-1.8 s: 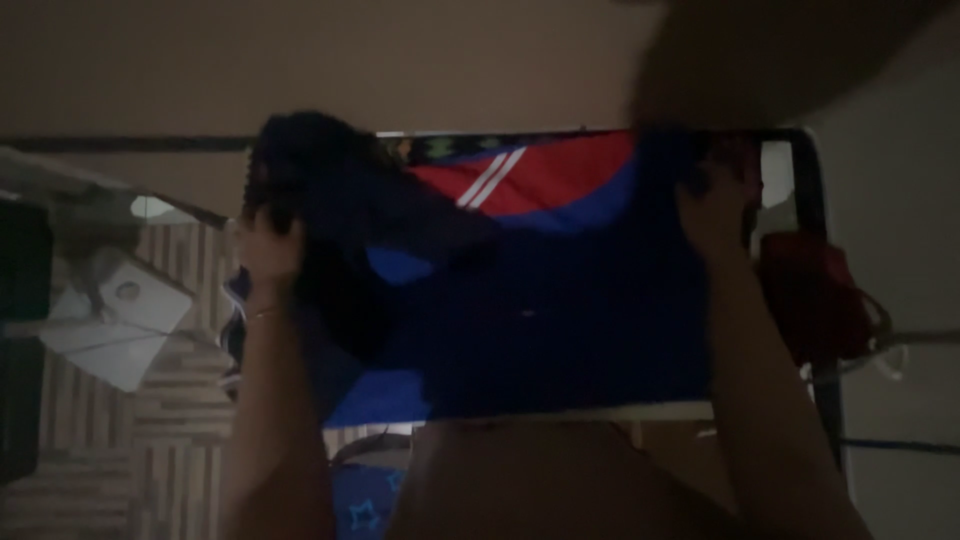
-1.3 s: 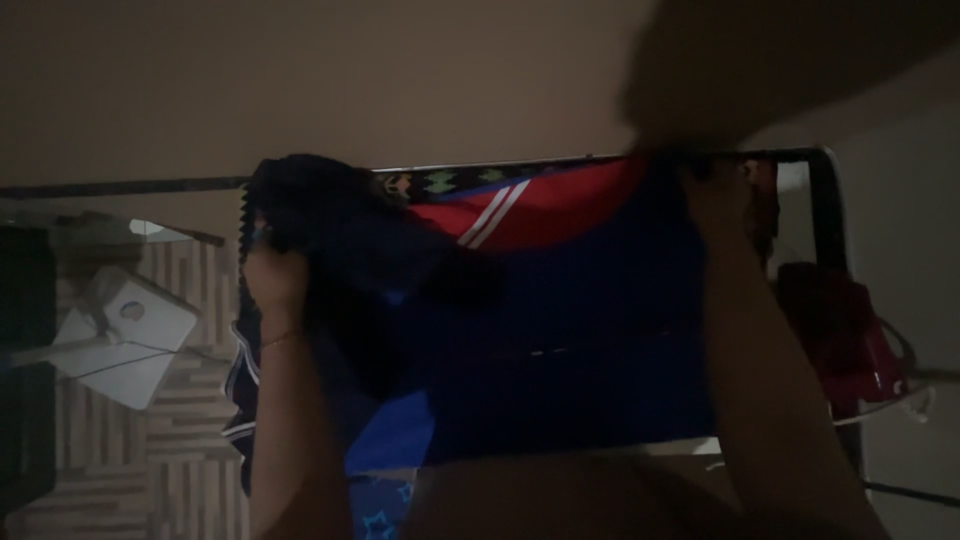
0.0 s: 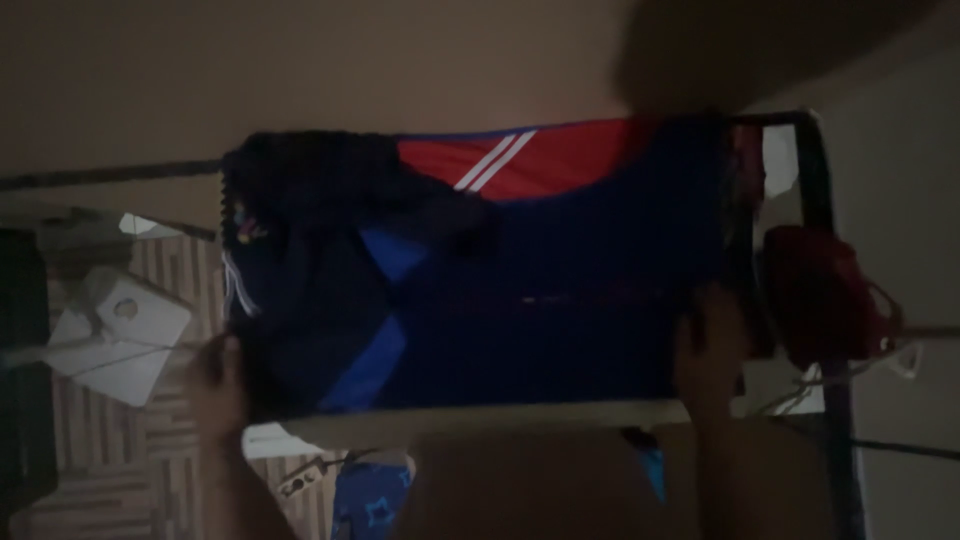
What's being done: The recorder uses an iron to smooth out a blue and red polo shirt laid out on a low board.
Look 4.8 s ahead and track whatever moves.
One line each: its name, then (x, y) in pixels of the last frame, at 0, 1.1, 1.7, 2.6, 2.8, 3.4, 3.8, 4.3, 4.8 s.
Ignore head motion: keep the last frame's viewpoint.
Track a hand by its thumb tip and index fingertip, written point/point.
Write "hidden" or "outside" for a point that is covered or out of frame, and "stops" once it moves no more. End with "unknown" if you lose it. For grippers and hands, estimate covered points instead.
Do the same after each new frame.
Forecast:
left hand: (237, 340)/(225, 331) (478, 359)/(458, 320) (475, 362)/(455, 324) (341, 381)/(321, 349) (266, 393)/(238, 378) (208, 399)/(220, 393) (205, 411)/(216, 404) (425, 371)/(419, 332) (456, 375)/(442, 334)
right hand: (689, 314)/(707, 286) (626, 341)/(642, 308) (644, 346)/(662, 312) (584, 351)/(591, 316) (602, 326)/(631, 305) (313, 423)/(305, 385) (322, 454)/(294, 422) (534, 348)/(534, 318) (756, 307)/(773, 287)

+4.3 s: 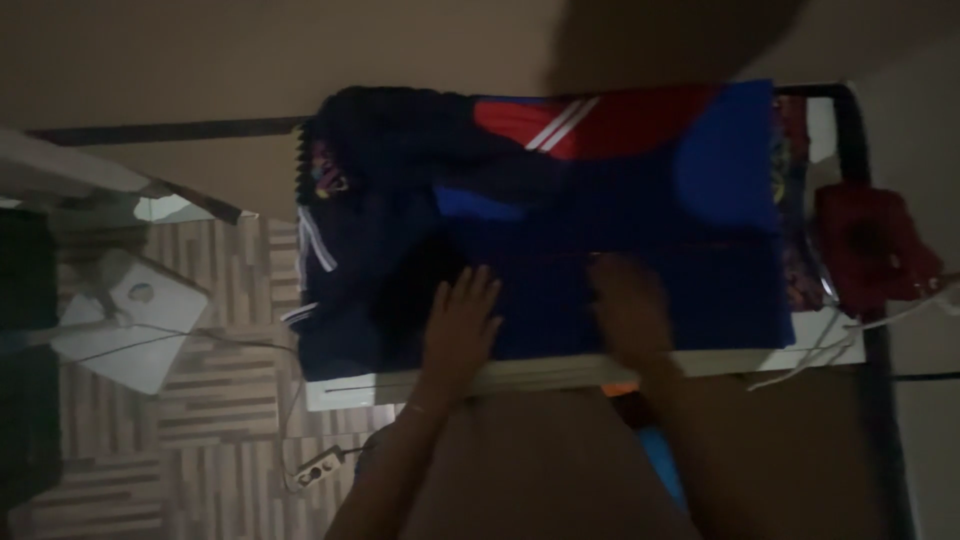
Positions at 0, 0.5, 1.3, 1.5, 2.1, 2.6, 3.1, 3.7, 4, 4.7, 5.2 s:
red clothes iron: (873, 249) (868, 247) (764, 244) (694, 303) (706, 311) (701, 295) (658, 307) (552, 310) (504, 327) (439, 302) (429, 322)
left hand: (500, 320)/(493, 283) (535, 320)/(520, 281) (615, 312)/(602, 268) (616, 312)/(602, 269) (613, 312)/(601, 269) (606, 311)/(594, 270) (443, 330)/(412, 301) (351, 337)/(324, 313) (331, 317)/(308, 306) (322, 304)/(314, 301) (318, 303)/(317, 300)
right hand: (603, 298)/(601, 269) (818, 248)/(835, 228) (812, 248)/(837, 225) (718, 301)/(727, 273) (725, 327)/(719, 296) (710, 305)/(717, 272) (658, 317)/(675, 286) (518, 325)/(530, 294) (461, 348)/(476, 320) (385, 329)/(401, 292) (393, 356)/(390, 327)

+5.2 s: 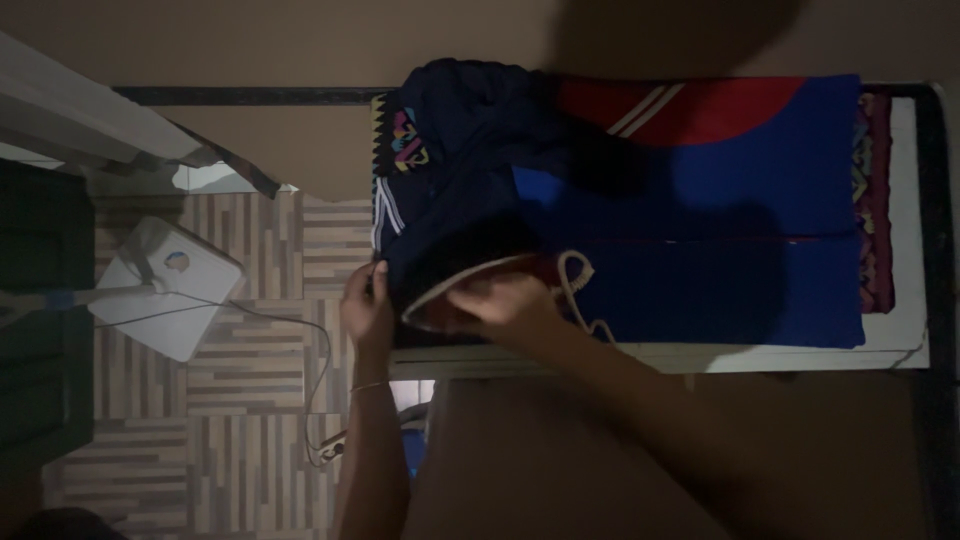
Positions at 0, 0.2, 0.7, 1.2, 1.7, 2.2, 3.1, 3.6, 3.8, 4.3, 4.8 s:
red clothes iron: (480, 297) (499, 307) (616, 303) (689, 306) (790, 305) (886, 293) (764, 310) (705, 307) (665, 296) (567, 296) (512, 297)
left hand: (383, 268)/(379, 266) (382, 267)/(379, 266) (384, 267)/(377, 267) (493, 283)/(488, 265) (662, 305)/(655, 269) (671, 307)/(656, 268) (631, 302)/(628, 269) (537, 299)/(523, 268) (531, 299)/(518, 268) (401, 317)/(382, 307) (383, 329)/(386, 328)
right hand: (460, 323)/(457, 295) (484, 333)/(471, 303) (586, 316)/(594, 287) (664, 320)/(672, 288) (764, 311)/(771, 284) (859, 287)/(871, 260) (741, 321)/(747, 287) (675, 320)/(685, 289) (631, 306)/(644, 272) (533, 309)/(542, 271) (483, 325)/(488, 290)

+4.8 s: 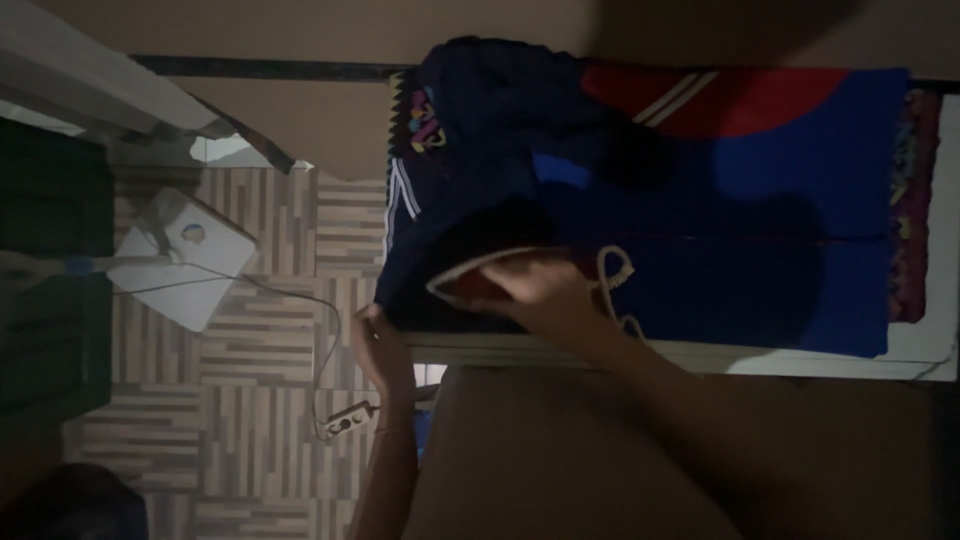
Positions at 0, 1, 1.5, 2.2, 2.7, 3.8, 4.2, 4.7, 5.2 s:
red clothes iron: (507, 282) (574, 294) (702, 299) (858, 295) (844, 317) (715, 299) (631, 283) (545, 273) (519, 267)
left hand: (376, 309)/(380, 309) (385, 307)/(380, 305) (397, 310)/(375, 305) (665, 294)/(651, 253) (665, 294)/(649, 253) (550, 284)/(539, 246) (475, 284)/(459, 250) (435, 278)/(418, 252) (408, 225)/(400, 218)
right hand: (476, 309)/(484, 274) (556, 314)/(558, 275) (677, 304)/(683, 269) (831, 292)/(843, 262) (819, 321)/(824, 288) (682, 312)/(686, 274) (590, 296)/(602, 256) (510, 281)/(526, 244) (483, 276)/(504, 241)

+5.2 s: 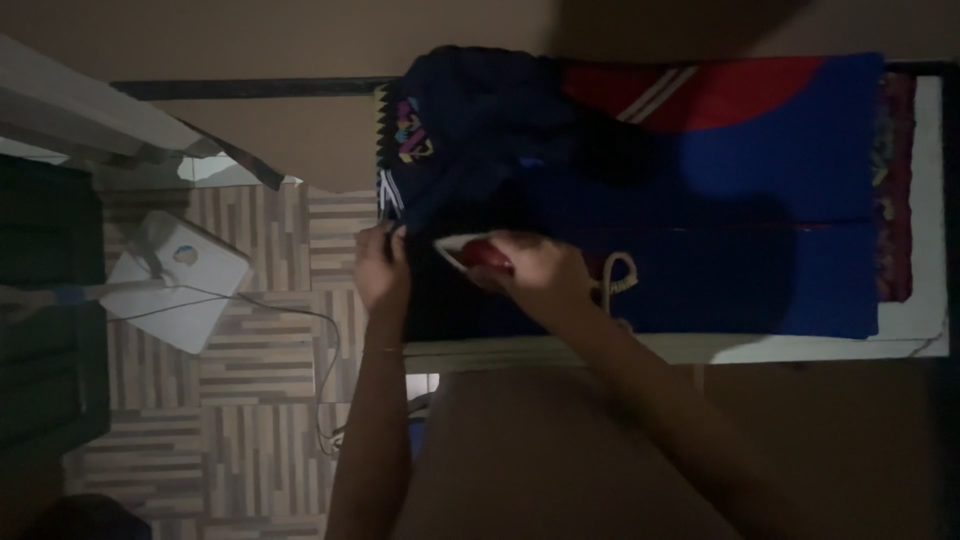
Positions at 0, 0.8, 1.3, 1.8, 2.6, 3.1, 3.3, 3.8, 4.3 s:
red clothes iron: (510, 267) (486, 266) (481, 267) (480, 290) (614, 279) (699, 290) (729, 280) (790, 283) (858, 301)
left hand: (400, 232)/(392, 226) (400, 257)/(383, 235) (378, 268)/(379, 262) (376, 267)/(378, 261) (520, 285)/(523, 272) (593, 286)/(586, 250) (606, 290)/(588, 254) (608, 292)/(585, 255) (647, 290)/(627, 249)
right hand: (475, 278)/(494, 242) (451, 287)/(457, 251) (450, 285)/(454, 255) (462, 304)/(460, 289) (592, 288)/(587, 256) (671, 297)/(673, 263) (707, 290)/(711, 260) (772, 294)/(774, 261) (832, 310)/(834, 276)

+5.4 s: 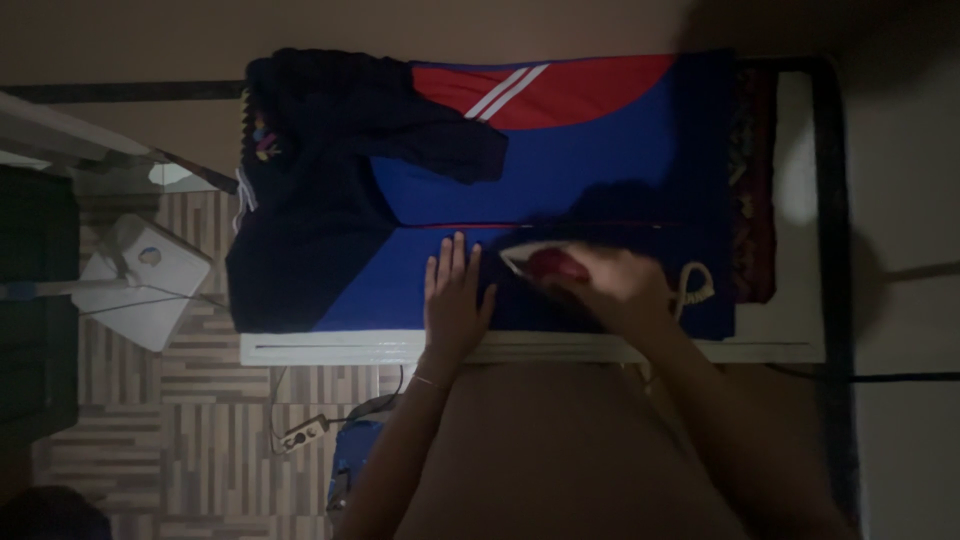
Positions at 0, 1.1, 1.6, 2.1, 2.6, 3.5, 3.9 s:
red clothes iron: (579, 273) (466, 285) (383, 283) (330, 267) (323, 256) (318, 273) (330, 290)
left hand: (494, 285)/(474, 245) (373, 295)/(356, 259) (289, 294)/(269, 261) (243, 277)/(223, 254) (241, 242)/(244, 241) (252, 314)/(259, 313) (250, 326)/(253, 321)
right hand: (552, 286)/(561, 251) (429, 303)/(443, 263) (345, 299)/(358, 261) (288, 274)/(310, 238) (289, 267)/(301, 237) (285, 301)/(288, 273) (308, 305)/(297, 295)

